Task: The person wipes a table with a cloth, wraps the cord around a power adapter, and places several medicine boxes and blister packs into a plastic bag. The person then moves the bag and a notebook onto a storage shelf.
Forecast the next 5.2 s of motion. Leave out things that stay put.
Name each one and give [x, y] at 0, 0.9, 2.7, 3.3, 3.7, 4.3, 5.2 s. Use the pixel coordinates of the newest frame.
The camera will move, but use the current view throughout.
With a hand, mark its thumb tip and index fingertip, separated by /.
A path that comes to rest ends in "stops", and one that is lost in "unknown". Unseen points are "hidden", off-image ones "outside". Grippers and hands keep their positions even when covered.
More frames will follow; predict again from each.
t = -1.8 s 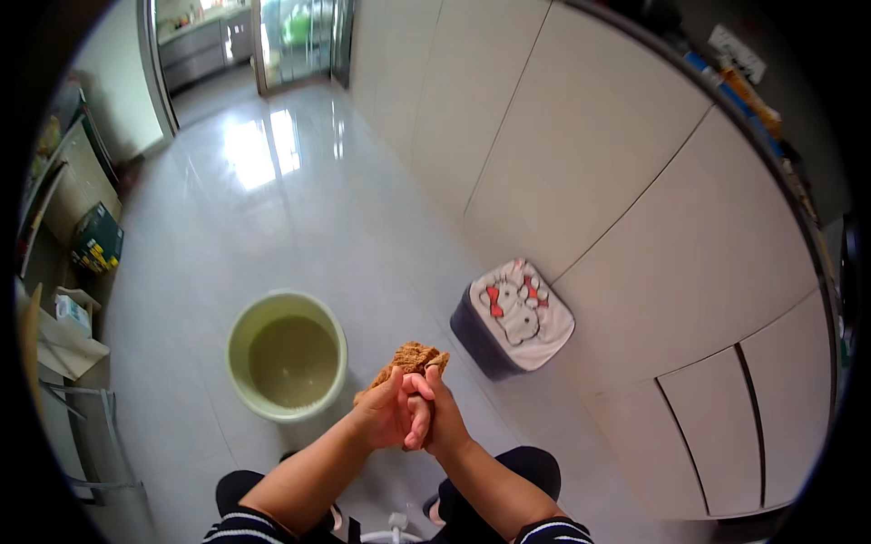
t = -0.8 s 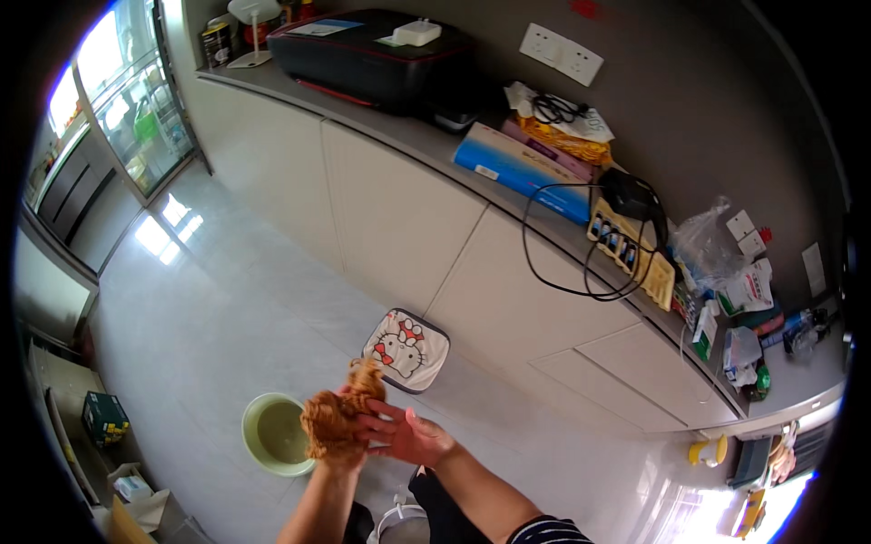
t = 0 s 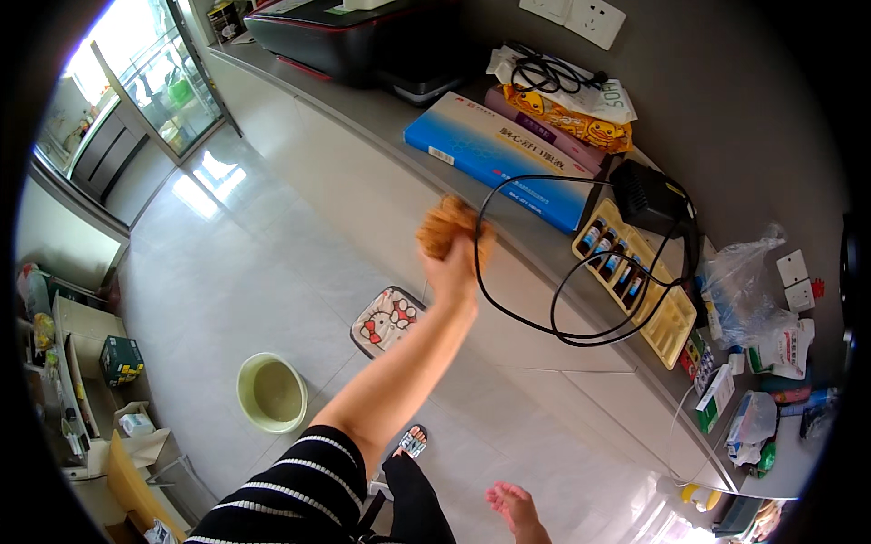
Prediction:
orange-brown cloth: [450, 228] [397, 191] [561, 338] [406, 208] [490, 322] [422, 469] [568, 483]
left hand: [462, 225]/[446, 219] [395, 209]/[394, 190] [550, 346]/[554, 325] [406, 205]/[395, 197] [478, 295]/[481, 290] [405, 450]/[431, 437] [555, 477]/[574, 449]
right hand: [498, 487]/[494, 484] [471, 471]/[469, 468] [575, 352]/[625, 352] [572, 358]/[625, 351] [577, 361]/[629, 354] [444, 492]/[467, 435] [606, 486]/[604, 437]

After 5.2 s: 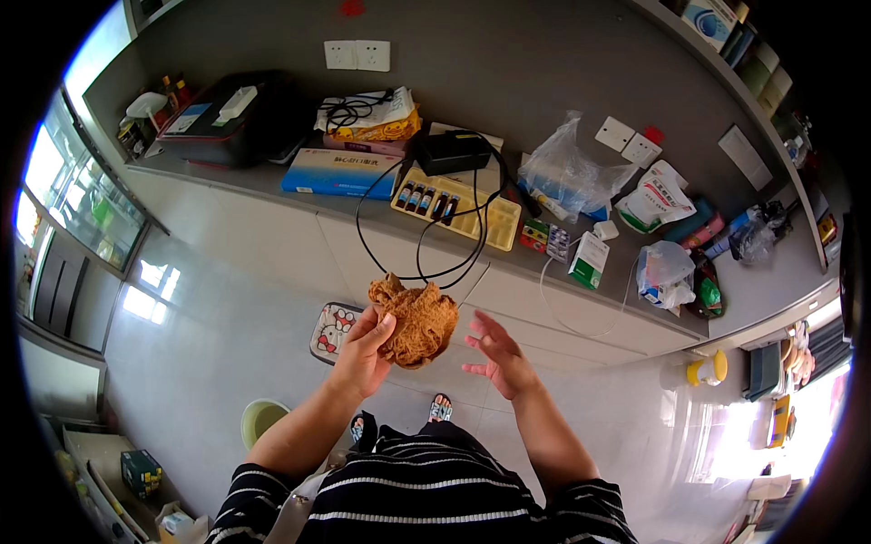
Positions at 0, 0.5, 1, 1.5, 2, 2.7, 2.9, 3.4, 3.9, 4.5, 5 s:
orange-brown cloth: [415, 322] [419, 344] [392, 356] [362, 371] [543, 367] [460, 351] [369, 365] [298, 397] hidden hidden hidden
left hand: [395, 315]/[409, 301] [372, 346]/[369, 321] [356, 406]/[368, 378] [354, 331]/[367, 336] [523, 358]/[521, 306] [447, 361]/[447, 346] [353, 353]/[376, 353] [287, 397]/[292, 414] [330, 292]/[399, 270] [384, 297]/[449, 285] [420, 278]/[409, 260]
right hand: [482, 339]/[479, 314] [445, 319]/[438, 307] [407, 320]/[420, 323] [376, 373]/[402, 332] [515, 400]/[524, 352] [467, 369]/[456, 340] [465, 353]/[457, 332] [437, 360]/[431, 345] [494, 338]/[490, 315] [537, 347]/[530, 337] [564, 357]/[570, 327]

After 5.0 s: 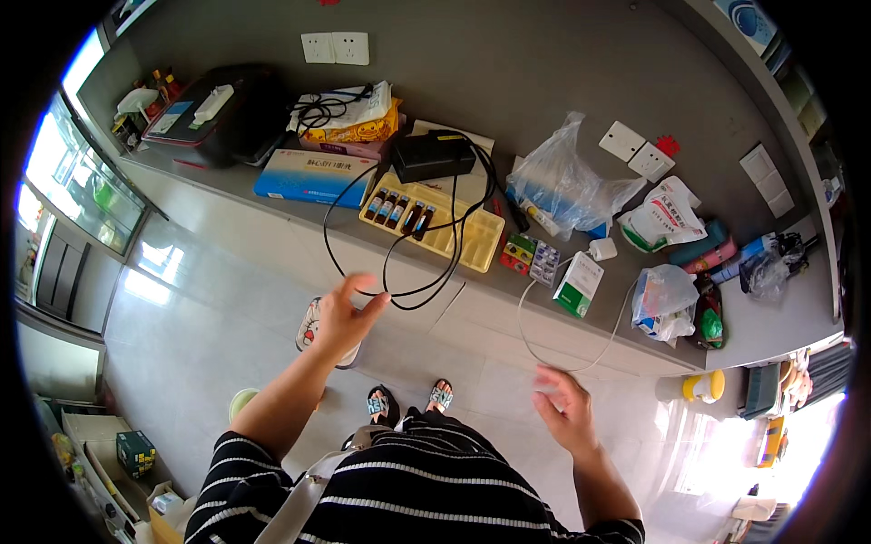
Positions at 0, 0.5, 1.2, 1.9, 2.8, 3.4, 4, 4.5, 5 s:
black power adapter with cord: [433, 155] [433, 155] [433, 155] [445, 153] [448, 135] [433, 104] [408, 61] [315, 50] [242, 93]
left hand: [382, 300]/[374, 278] [343, 281]/[326, 286] [399, 177]/[387, 140] [431, 182]/[421, 137] [432, 164]/[420, 116] [424, 110]/[418, 119] [388, 56]/[414, 68] [358, 82]/[357, 63] [273, 132]/[284, 96]
right hand: [531, 399]/[541, 367] [517, 303]/[511, 282] [463, 248]/[460, 242] [445, 228]/[471, 244] [465, 196]/[475, 210] [471, 98]/[468, 115] [430, 36]/[446, 47] [313, 48]/[345, 21] [231, 106]/[257, 69]

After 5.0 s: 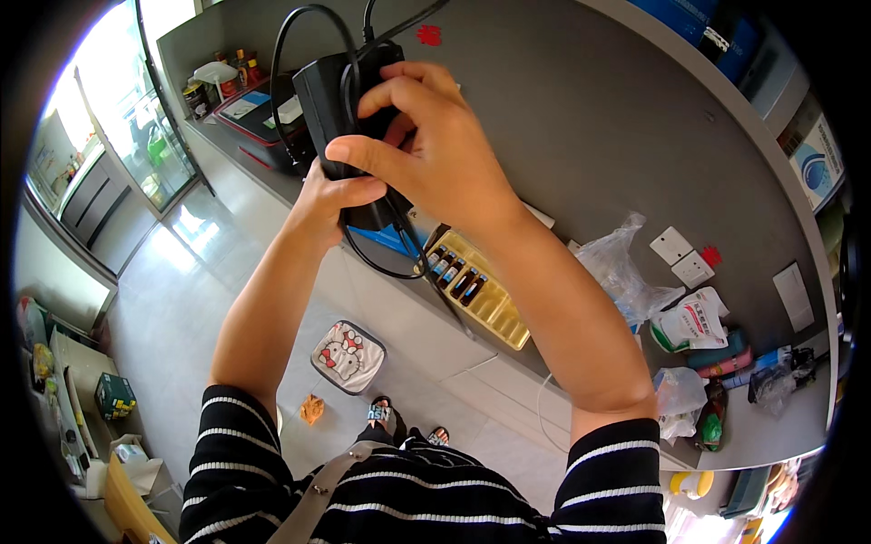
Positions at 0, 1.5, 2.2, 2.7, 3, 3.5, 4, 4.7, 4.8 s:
black power adapter with cord: [354, 133] [314, 326] [216, 278] [271, 361] [265, 326] [223, 342] [342, 429] [345, 354] [352, 345]
left hand: [375, 182]/[387, 142] [322, 372]/[328, 347] [225, 328]/[195, 286] [260, 350]/[274, 331] [270, 381]/[217, 308] [249, 371]/[232, 351] [322, 454]/[337, 406] [336, 367]/[342, 346] [345, 361]/[349, 339]
right hand: [345, 148]/[376, 115] [275, 143]/[274, 138] [345, 375]/[351, 370] [291, 290]/[301, 287] [307, 313]/[328, 331] [356, 409]/[366, 411] [340, 408]/[341, 404] [393, 391]/[395, 393] [385, 391]/[389, 391]

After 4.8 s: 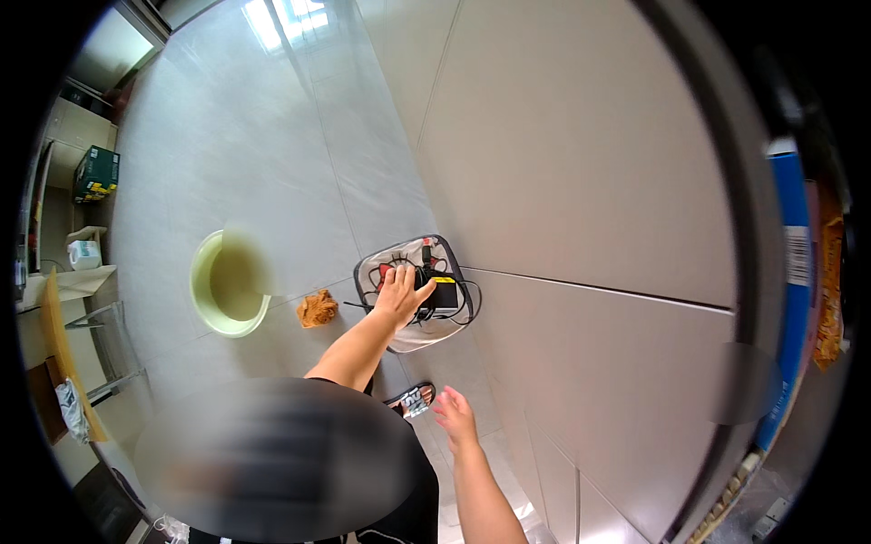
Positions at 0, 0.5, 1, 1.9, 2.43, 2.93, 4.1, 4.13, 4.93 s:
black power adapter with cord: [434, 290] [423, 284] [437, 309] stops
yellow plastic tray of medicine vials: [725, 500] [725, 500] [725, 500] [716, 488] [726, 508] [734, 483] hidden hidden [724, 448]
blue and white medicine box: [792, 286] [792, 286] [792, 286] [792, 286] [783, 303] [762, 302] [778, 491] [776, 490] hidden
left hand: [408, 302]/[434, 277] [395, 331]/[424, 298] [549, 542]/[602, 519] [714, 450]/[740, 412] [759, 407]/[810, 359] [739, 413]/[799, 341] unknown
right hand: [443, 393]/[444, 386] [413, 340]/[426, 322] outside [685, 542]/[694, 521] outside/[717, 540] [720, 533]/[722, 520] unknown

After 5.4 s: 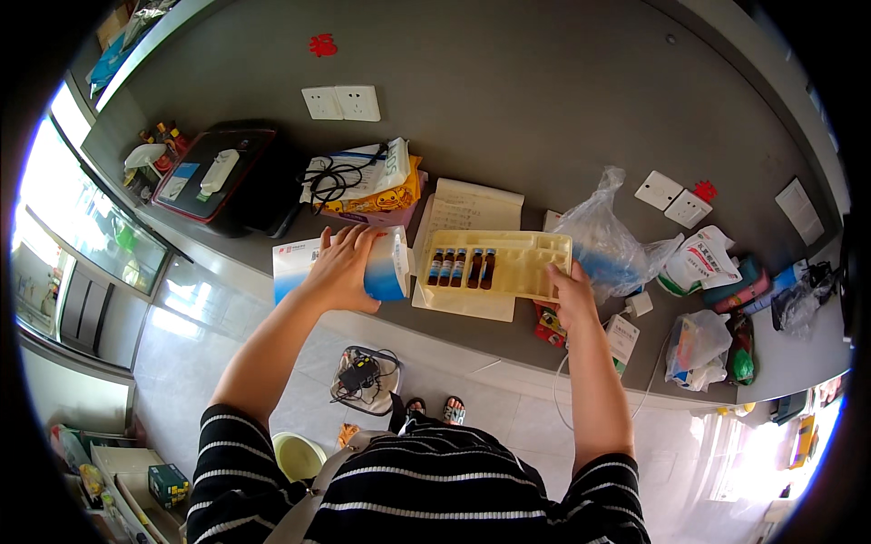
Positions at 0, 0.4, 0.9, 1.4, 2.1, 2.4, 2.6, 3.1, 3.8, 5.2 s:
yellow plastic tray of medicine vials: [495, 265] [530, 259] [513, 277] [511, 278] [492, 288] hidden hidden hidden hidden hidden
blue and white medicine box: [342, 268] [364, 270] [374, 268] [368, 269] [410, 287] [415, 276] [424, 275] [439, 279] [452, 247] [467, 256]
foil blister pack of dark pills: [550, 326] [550, 326] [550, 326] [550, 326] [550, 326] [550, 326] [550, 326] [550, 326] [550, 326] [547, 304]
left hand: [373, 302]/[377, 230] [391, 298]/[399, 227] [400, 303]/[413, 227] [393, 312]/[410, 227] [435, 328]/[453, 242] [442, 316]/[457, 231] [451, 316]/[464, 229] [395, 275]/[363, 234] [389, 263]/[385, 244] [518, 306]/[515, 305]
right hand: [551, 264]/[552, 255] [587, 274]/[587, 264] [573, 283]/[571, 270] [568, 284]/[564, 268] [502, 278]/[499, 269] [498, 280]/[492, 271] [493, 283]/[487, 278] [509, 280]/[512, 268] [527, 238]/[536, 225] [566, 344]/[580, 306]

